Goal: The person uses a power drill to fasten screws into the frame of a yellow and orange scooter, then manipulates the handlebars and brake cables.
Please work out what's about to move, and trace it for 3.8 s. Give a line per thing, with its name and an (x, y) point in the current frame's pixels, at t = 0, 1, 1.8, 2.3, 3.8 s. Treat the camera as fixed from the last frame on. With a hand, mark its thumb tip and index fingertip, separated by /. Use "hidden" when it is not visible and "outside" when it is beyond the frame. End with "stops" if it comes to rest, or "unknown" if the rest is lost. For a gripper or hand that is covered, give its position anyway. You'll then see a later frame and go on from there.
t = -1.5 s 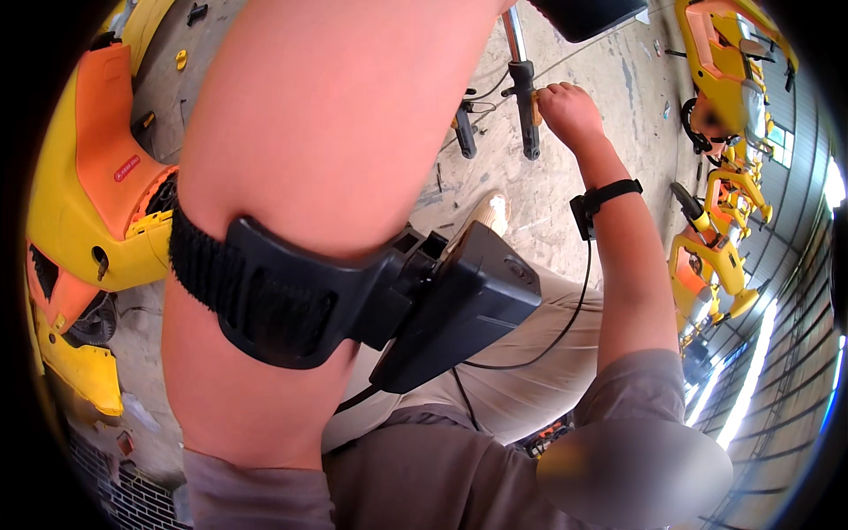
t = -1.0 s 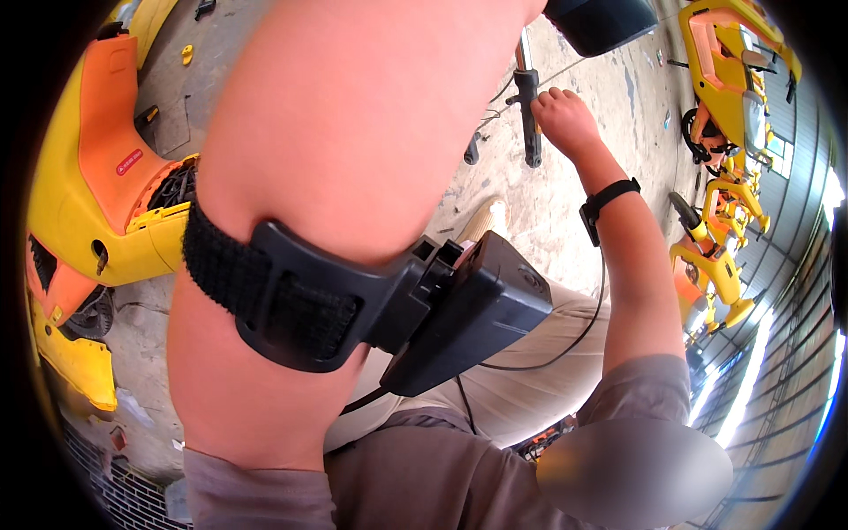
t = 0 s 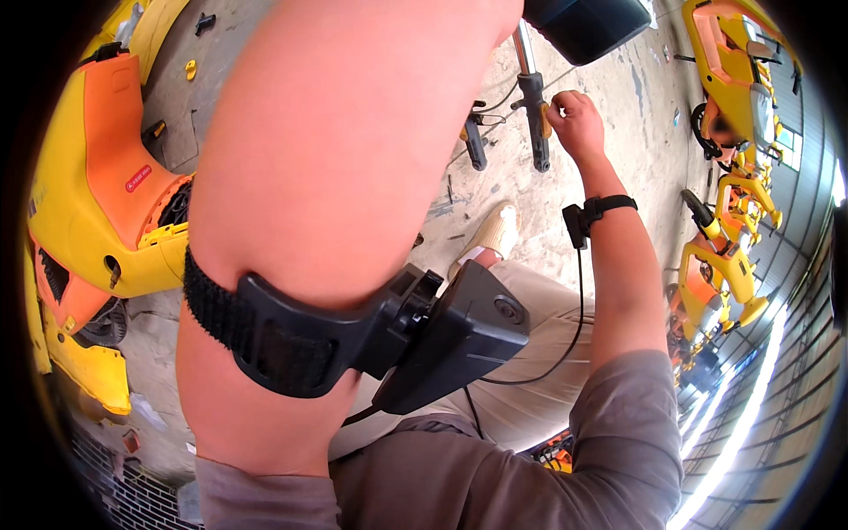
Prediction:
black and blue cordless drill: (578, 21) (562, 30) (570, 31) (569, 34) (673, 144)
left hand: outside outside outside outside (635, 230)/(648, 162)
right hand: (552, 107)/(557, 108) (550, 109)/(547, 103) (547, 107)/(551, 105) (551, 110)/(552, 108) (668, 289)/(676, 193)

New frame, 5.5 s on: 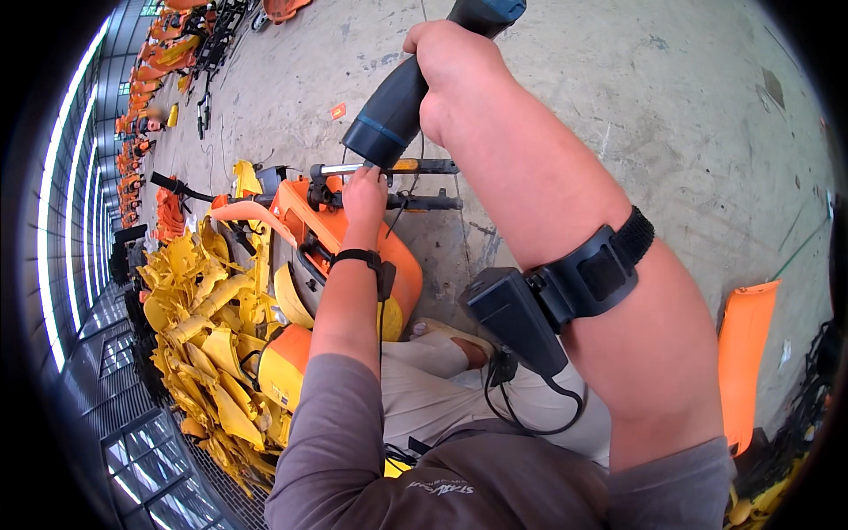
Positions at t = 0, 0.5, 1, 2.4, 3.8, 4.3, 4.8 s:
black and blue cordless drill: (417, 79) (408, 86) (402, 88) (399, 92) (415, 82) stops
right hand: (407, 42)/(423, 52) (399, 48)/(418, 63) (396, 52)/(416, 66) (390, 59)/(403, 70) (415, 46)/(427, 63) (412, 48)/(424, 63) (414, 42)/(429, 57)

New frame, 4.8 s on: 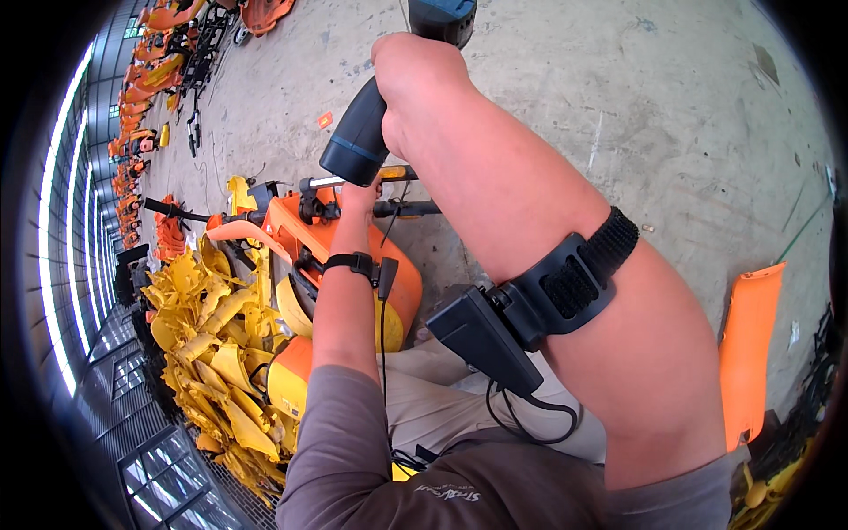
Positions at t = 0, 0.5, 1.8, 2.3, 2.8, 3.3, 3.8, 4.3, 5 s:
black and blue cordless drill: (380, 93) (378, 94) (380, 92) (381, 92) (390, 87) (401, 85) (422, 77) (381, 120) (296, 202)
left hand: (377, 172)/(378, 176) (377, 169)/(377, 173) (385, 173)/(372, 164) (384, 168)/(373, 155) (375, 161)/(367, 145) (387, 199)/(384, 197) (367, 246)/(311, 213) (342, 346)/(230, 282) (288, 282)/(284, 227)
right hand: (379, 52)/(398, 65) (379, 55)/(399, 66) (383, 50)/(401, 64) (384, 49)/(402, 62) (387, 48)/(397, 57) (399, 38)/(401, 46) (393, 44)/(411, 52) (347, 99)/(363, 98) (278, 206)/(273, 179)

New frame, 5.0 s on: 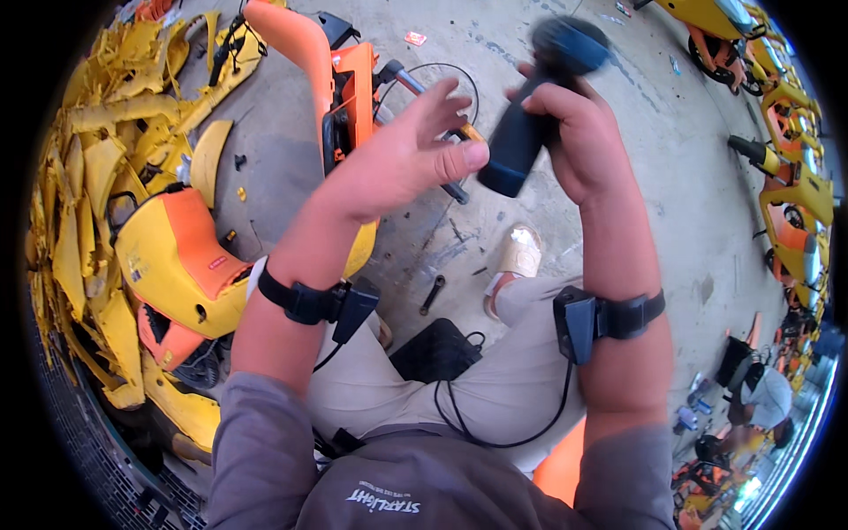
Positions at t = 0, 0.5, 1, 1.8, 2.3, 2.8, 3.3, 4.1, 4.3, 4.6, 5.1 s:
black and blue cordless drill: (537, 106) (302, 99) (283, 104) (287, 102) (287, 104) (291, 106) (287, 106) (295, 107) stops
left hand: (480, 146)/(457, 90) (311, 69)/(314, 71) (275, 66)/(284, 69) (267, 70)/(275, 71) (267, 69)/(275, 71) (273, 68)/(281, 72) stops
right hand: (537, 93)/(529, 67) (498, 121)/(498, 119) (481, 136)/(486, 135) (485, 135)/(491, 136) (485, 139)/(494, 139) (484, 139)/(491, 139) (481, 135)/(488, 136) stops

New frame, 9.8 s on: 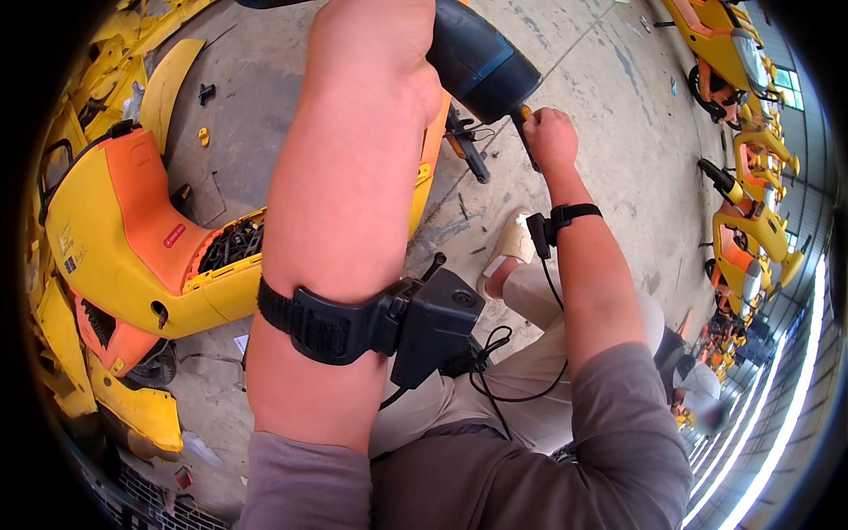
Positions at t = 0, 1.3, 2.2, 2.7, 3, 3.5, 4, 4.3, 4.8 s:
black and blue cordless drill: (443, 37) (417, 32) (414, 36) (412, 36) (415, 35) (414, 35) (396, 34) (407, 37) (406, 38)
left hand: outside outside outside outside outside outside outside/(430, 4) (445, 4)/(438, 9) (448, 7)/(432, 8)
right hand: (532, 117)/(535, 119) (538, 119)/(540, 124) (530, 117)/(531, 120) (530, 119)/(531, 123) (529, 121)/(532, 125) (533, 127)/(535, 131) stops

